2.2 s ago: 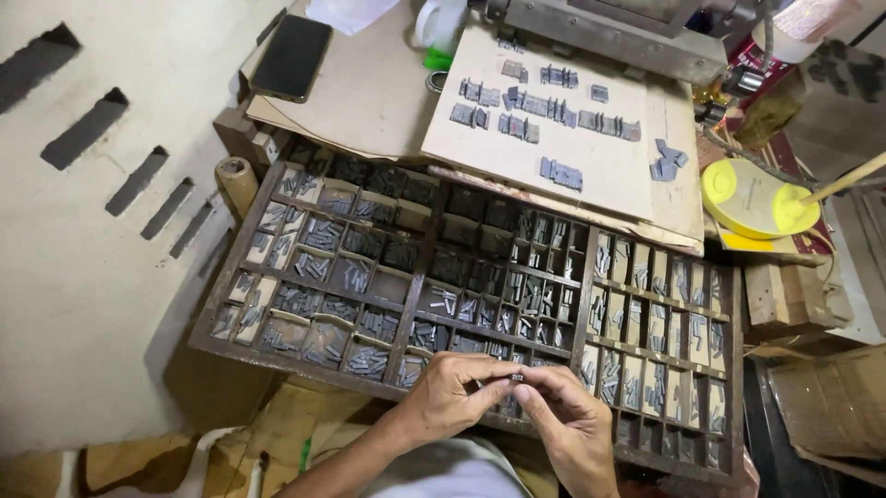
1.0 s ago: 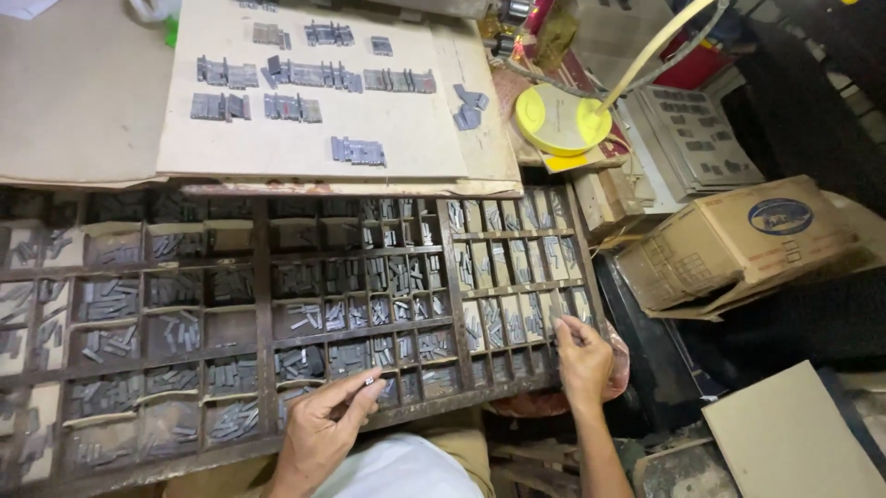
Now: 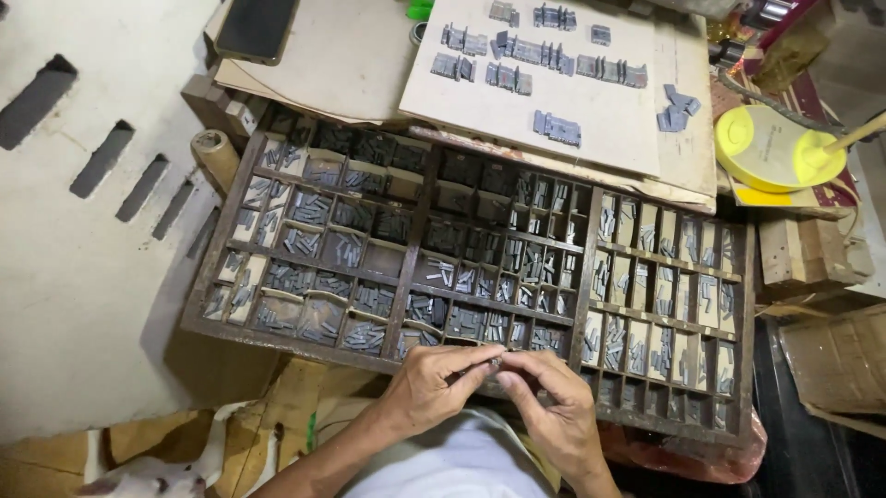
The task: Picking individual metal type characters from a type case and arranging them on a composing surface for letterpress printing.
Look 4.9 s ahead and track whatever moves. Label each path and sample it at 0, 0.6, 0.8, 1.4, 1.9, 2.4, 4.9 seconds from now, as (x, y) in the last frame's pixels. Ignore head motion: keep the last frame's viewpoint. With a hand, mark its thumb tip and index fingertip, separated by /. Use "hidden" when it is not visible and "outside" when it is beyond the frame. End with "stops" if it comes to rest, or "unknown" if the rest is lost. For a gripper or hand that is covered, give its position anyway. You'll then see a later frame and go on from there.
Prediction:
row of metal type: (494, 362) (495, 368) (505, 352) (479, 346) (478, 348) (479, 346) hidden
left hand: (492, 371)/(501, 345) (496, 378)/(505, 354) (491, 367)/(500, 351) (476, 359)/(483, 334) stops
right hand: (504, 381)/(500, 355) (500, 374)/(498, 366) (524, 349)/(522, 346) (627, 255)/(626, 250) (698, 254)/(694, 244) (706, 257)/(704, 248) (576, 144)/(569, 86)

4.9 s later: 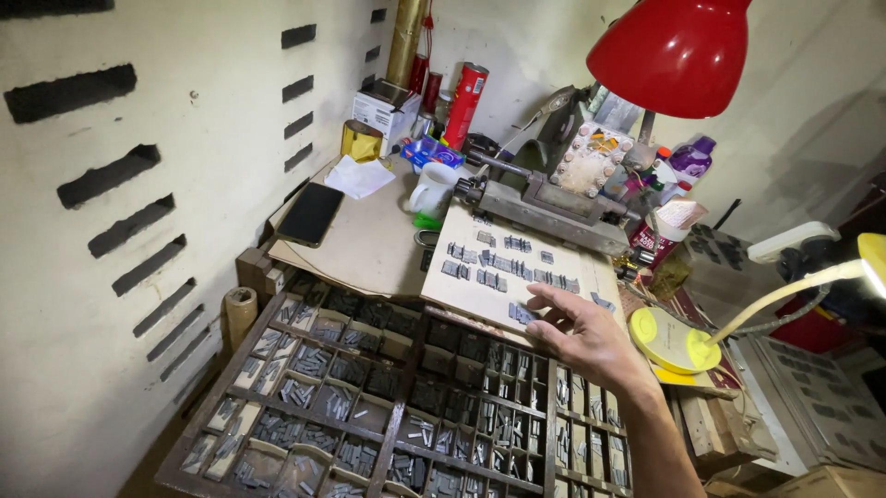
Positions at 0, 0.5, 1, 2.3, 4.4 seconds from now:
wide gray metal type block: (527, 317) (565, 319) (560, 322) hidden hidden
right hand: (536, 328)/(528, 290) (565, 333)/(560, 294) (554, 329)/(560, 304) outside (657, 454)/(662, 451)

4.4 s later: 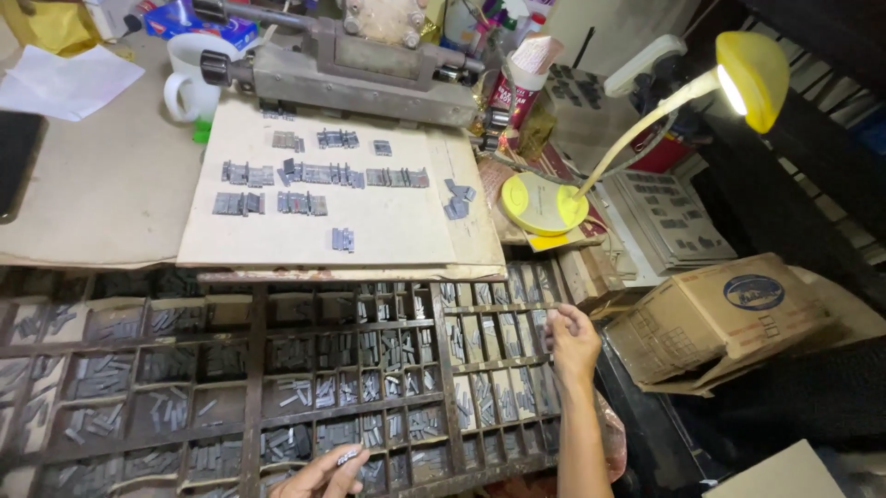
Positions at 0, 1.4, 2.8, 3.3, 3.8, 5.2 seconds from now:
row of metal type: (349, 455) (355, 447) (375, 473) (358, 446) (377, 469) (359, 457)
left hand: (361, 453)/(364, 439) (364, 457)/(366, 437) (381, 482)/(379, 456) (364, 459)/(370, 440) (382, 480)/(383, 451) (369, 464)/(372, 446)
right hand: (552, 314)/(555, 308) (459, 334)/(456, 325) (386, 483)/(384, 474) (485, 350)/(483, 337) (393, 478)/(384, 452) (513, 305)/(515, 299)

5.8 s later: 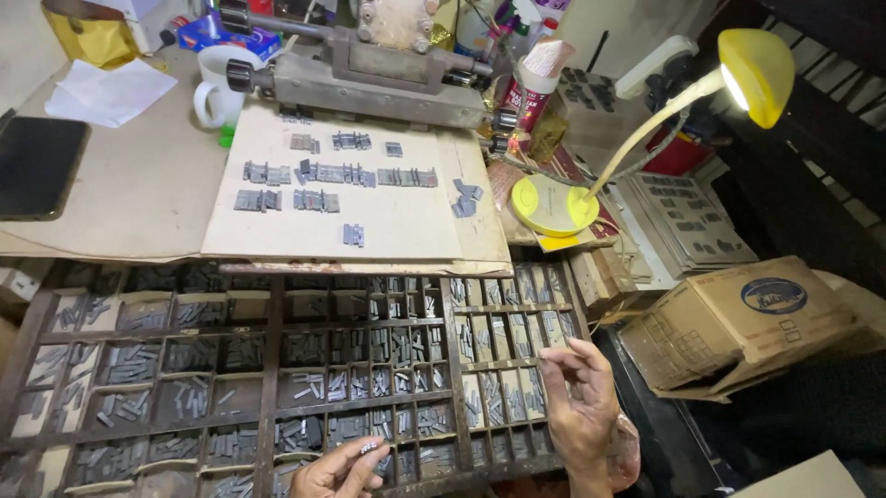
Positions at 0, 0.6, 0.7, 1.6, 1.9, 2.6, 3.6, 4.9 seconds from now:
row of metal type: (370, 447) (369, 447) (381, 448) (434, 475) (430, 477) (372, 451) (395, 460) (363, 444)
left hand: (377, 454)/(380, 438) (377, 452)/(380, 436) (388, 458)/(392, 432) (432, 476)/(439, 457) (425, 478)/(433, 459) (378, 459)/(383, 442) (390, 471)/(398, 443) (369, 451)/(375, 433)
right hand: (548, 367)/(569, 340) (541, 379)/(560, 354) (533, 386)/(548, 361) (443, 435)/(451, 405) (443, 424)/(445, 412) (554, 295)/(556, 281) (403, 473)/(399, 449) (454, 259)/(451, 263)

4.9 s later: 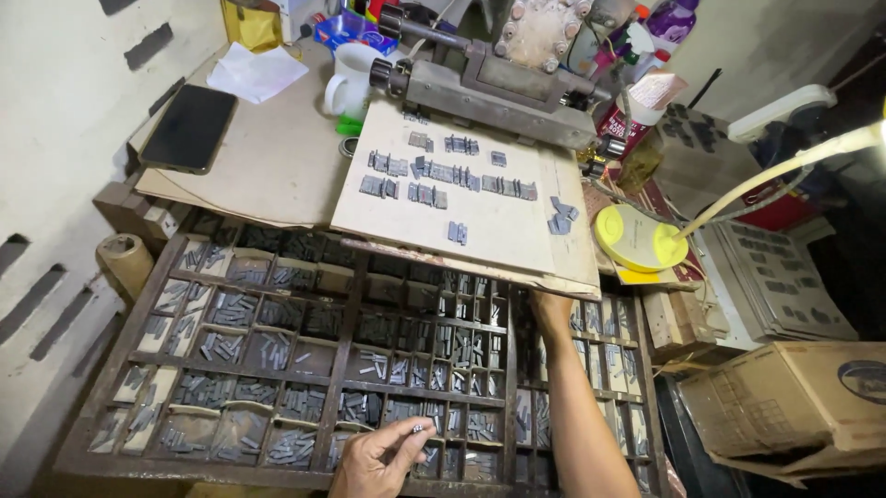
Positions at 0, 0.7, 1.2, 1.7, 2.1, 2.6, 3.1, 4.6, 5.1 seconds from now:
row of metal type: (419, 429) (426, 431) (420, 426) (445, 442) (484, 457) (472, 465) (431, 440) (447, 432) (430, 442)
left hand: (425, 437)/(431, 421) (427, 445)/(433, 422) (425, 441)/(431, 421) (445, 459)/(454, 437) (478, 468)/(492, 444) (469, 473)/(482, 447) (436, 445)/(442, 426) (440, 452)/(446, 432) (426, 454)/(431, 431)
right hand: (529, 271)/(524, 275) (540, 349)/(544, 332) (549, 440)/(572, 415) (618, 454)/(615, 443) (512, 472)/(507, 455) (479, 472)/(477, 460) (638, 390)/(635, 385) (458, 418)/(455, 414) (366, 290)/(370, 277)

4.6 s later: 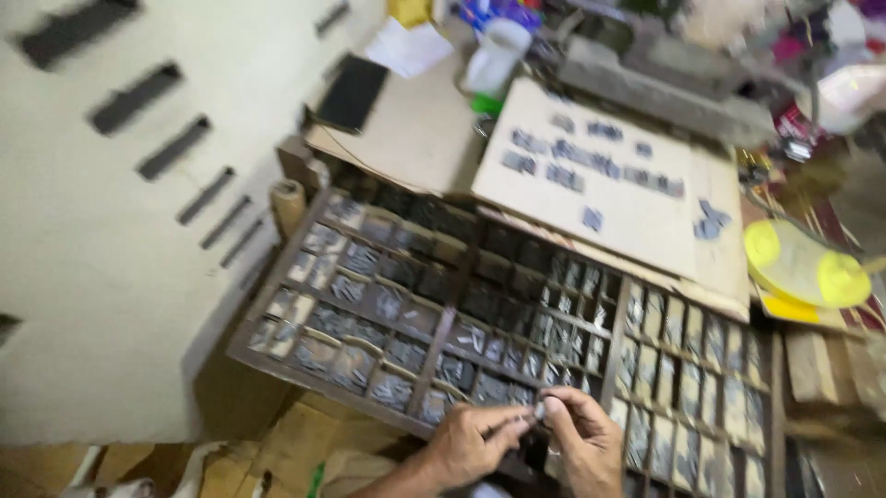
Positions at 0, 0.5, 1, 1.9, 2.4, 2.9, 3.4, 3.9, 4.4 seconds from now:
small cluster of metal type: (595, 219) (595, 219) (595, 219) (595, 219) (595, 219) (613, 222) (631, 229) (627, 232) (601, 221)
right hand: (546, 402)/(543, 398) (475, 261)/(479, 250) (530, 431)/(520, 408) (742, 314)/(732, 311) (610, 236)/(613, 214) (618, 228)/(614, 211) (638, 243)/(633, 243) (633, 245)/(632, 248) (607, 229)/(603, 238)

